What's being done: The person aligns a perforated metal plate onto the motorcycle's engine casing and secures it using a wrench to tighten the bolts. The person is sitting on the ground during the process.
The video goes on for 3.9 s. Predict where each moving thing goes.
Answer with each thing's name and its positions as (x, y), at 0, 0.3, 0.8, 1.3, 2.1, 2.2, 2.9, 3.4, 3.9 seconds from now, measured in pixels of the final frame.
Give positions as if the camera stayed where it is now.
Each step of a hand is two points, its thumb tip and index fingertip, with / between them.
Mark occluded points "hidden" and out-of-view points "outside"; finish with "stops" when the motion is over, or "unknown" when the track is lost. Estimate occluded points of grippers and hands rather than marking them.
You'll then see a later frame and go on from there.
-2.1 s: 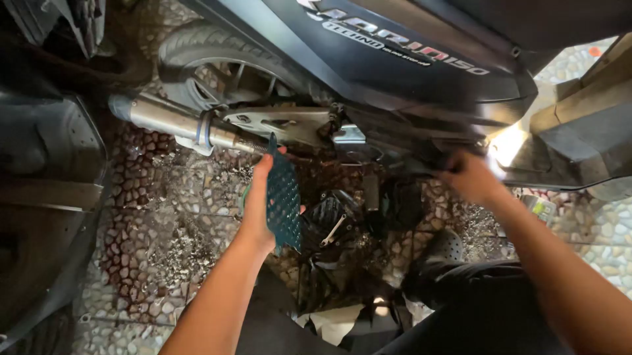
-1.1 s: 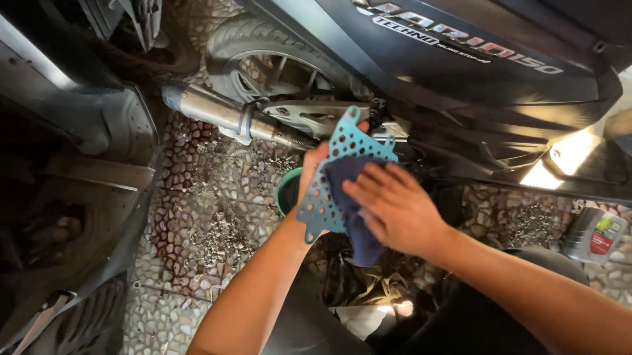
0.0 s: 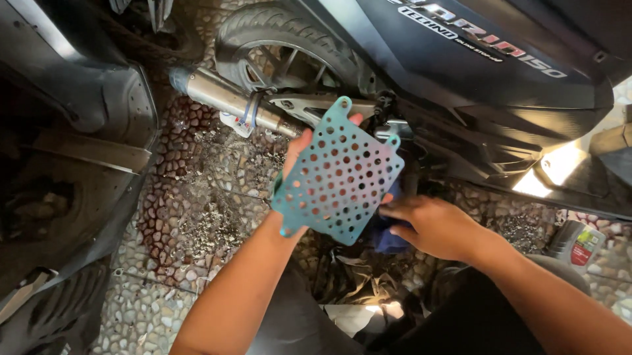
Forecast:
teal perforated metal plate: (338, 175) (347, 186) (407, 148) (411, 164) (409, 172) (409, 173) stops
dark blue cloth: (390, 222) (363, 217) (308, 247) stops
left hand: (306, 127)/(347, 104) (334, 144)/(338, 127) (344, 154)/(347, 134) (342, 165)/(344, 155) (342, 167)/(348, 160) (332, 161)/(339, 152) (326, 161)/(330, 143) (328, 160)/(332, 144) (323, 159)/(326, 145)
right hand: (396, 234)/(382, 214) (364, 248)/(376, 198) (444, 171)/(444, 173) (460, 177)/(452, 172) (462, 176)/(450, 173) (466, 177)/(455, 177) (473, 178)/(460, 174) stops

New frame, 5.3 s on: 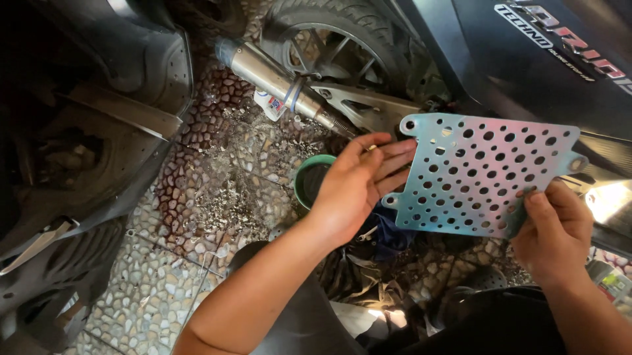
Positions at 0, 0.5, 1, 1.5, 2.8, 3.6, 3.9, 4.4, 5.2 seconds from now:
teal perforated metal plate: (484, 176) (491, 186) (485, 196) (483, 197) (482, 193) (496, 190) (483, 190) stops
small silver bolt: (371, 148) (385, 149) (403, 167) (400, 168) (401, 162) (347, 151) hidden hidden (360, 157)
left hand: (375, 148)/(389, 138) (378, 156)/(384, 142) (387, 164)/(394, 151) (386, 165)/(394, 154) (387, 164)/(395, 154) (381, 159)/(352, 142) (398, 163)/(388, 155) (395, 160)/(394, 161) (391, 163)/(392, 151)
right hand: (535, 199)/(523, 206) (548, 204)/(530, 196) (544, 207)/(524, 207) (544, 207)/(523, 197) (536, 199)/(517, 195) (549, 205)/(534, 197) (543, 209)/(533, 207) (540, 207)/(528, 209) (541, 203)/(527, 198)

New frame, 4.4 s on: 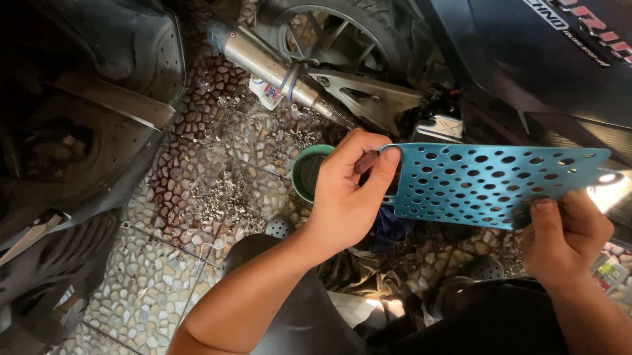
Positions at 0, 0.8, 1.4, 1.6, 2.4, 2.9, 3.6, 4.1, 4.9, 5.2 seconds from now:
teal perforated metal plate: (489, 183) (491, 181) (482, 184) (482, 183) (488, 177) (492, 175) (488, 178) (496, 176) (490, 177) (483, 169)
left hand: (396, 155)/(395, 155) (391, 157)/(392, 144) (387, 160)/(386, 154) (387, 162)/(384, 155) (392, 160)/(395, 137) (386, 154)/(391, 133) (394, 154)/(387, 149) (367, 144)/(378, 161) (383, 155)/(390, 134) (368, 155)/(382, 140)
right hand: (546, 200)/(533, 202) (547, 196)/(533, 191) (539, 199)/(527, 201) (541, 199)/(529, 203) (544, 191)/(530, 187) (549, 199)/(536, 205) (544, 192)/(529, 194) (550, 191)/(535, 196) (547, 191)/(532, 187) (543, 190)/(532, 189)

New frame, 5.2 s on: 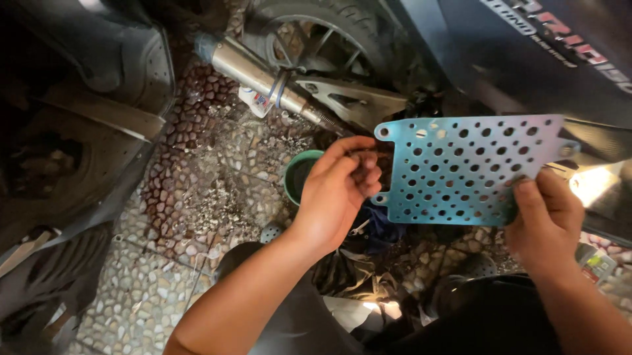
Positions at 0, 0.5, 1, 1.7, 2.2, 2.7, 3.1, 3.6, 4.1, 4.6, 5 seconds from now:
small silver bolt: (355, 162) (375, 155) (358, 138) (371, 136) (372, 139) (379, 145) (383, 140) (380, 150) (373, 147) hidden hidden
left hand: (355, 159)/(369, 144) (362, 149)/(370, 140) (343, 138)/(348, 133) (372, 155)/(372, 128) (369, 153)/(367, 143) (363, 147)/(371, 129) (350, 142)/(374, 124) (380, 165)/(381, 138) (373, 160)/(376, 135) (371, 156)/(377, 137) (366, 151)/(372, 137)
right hand: (527, 188)/(516, 187) (524, 185)/(510, 180) (521, 182)/(506, 175) (518, 181)/(504, 178) (517, 189)/(504, 186) (524, 189)/(509, 187) (527, 186)/(516, 193) (523, 186)/(508, 190) (517, 187)/(506, 193) (526, 189)/(513, 185) (522, 194)/(511, 197)

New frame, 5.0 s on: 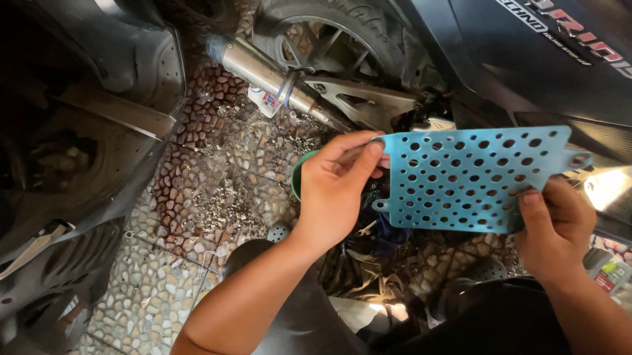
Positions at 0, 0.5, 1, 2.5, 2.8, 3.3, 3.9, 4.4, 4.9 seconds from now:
teal perforated metal plate: (470, 179) (462, 178) (460, 177) (437, 216) (435, 223) (392, 225) (394, 191) (420, 168) (426, 162)
left hand: (375, 150)/(381, 137) (376, 147)/(381, 137) (386, 169)/(378, 165) (408, 214)/(406, 203) (412, 229)/(408, 220) (372, 225)/(366, 217) (375, 197)/(372, 193) (400, 168)/(399, 163) (408, 165)/(407, 163)
right hand: (532, 196)/(521, 198) (525, 194)/(513, 192) (525, 172)/(507, 174) (451, 212)/(455, 199) (444, 208)/(450, 186) (402, 247)/(405, 239) (409, 204)/(410, 200) (437, 181)/(442, 176) (442, 175)/(458, 170)

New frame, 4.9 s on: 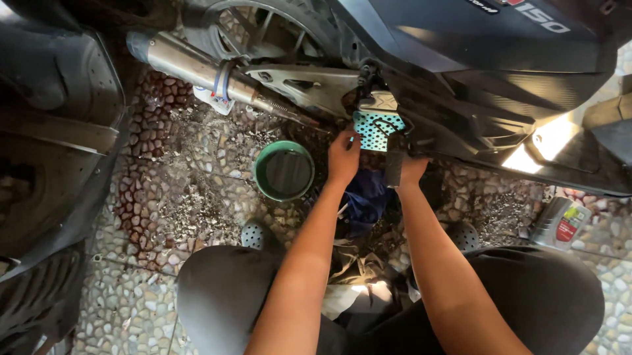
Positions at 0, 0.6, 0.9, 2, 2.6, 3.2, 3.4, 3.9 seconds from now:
right hand: (396, 141)/(412, 133) (397, 137)/(414, 132) (396, 141)/(407, 143) (399, 141)/(401, 141) (409, 146)/(412, 140) (405, 145)/(402, 156) (403, 144)/(404, 151) (391, 151)/(396, 146)

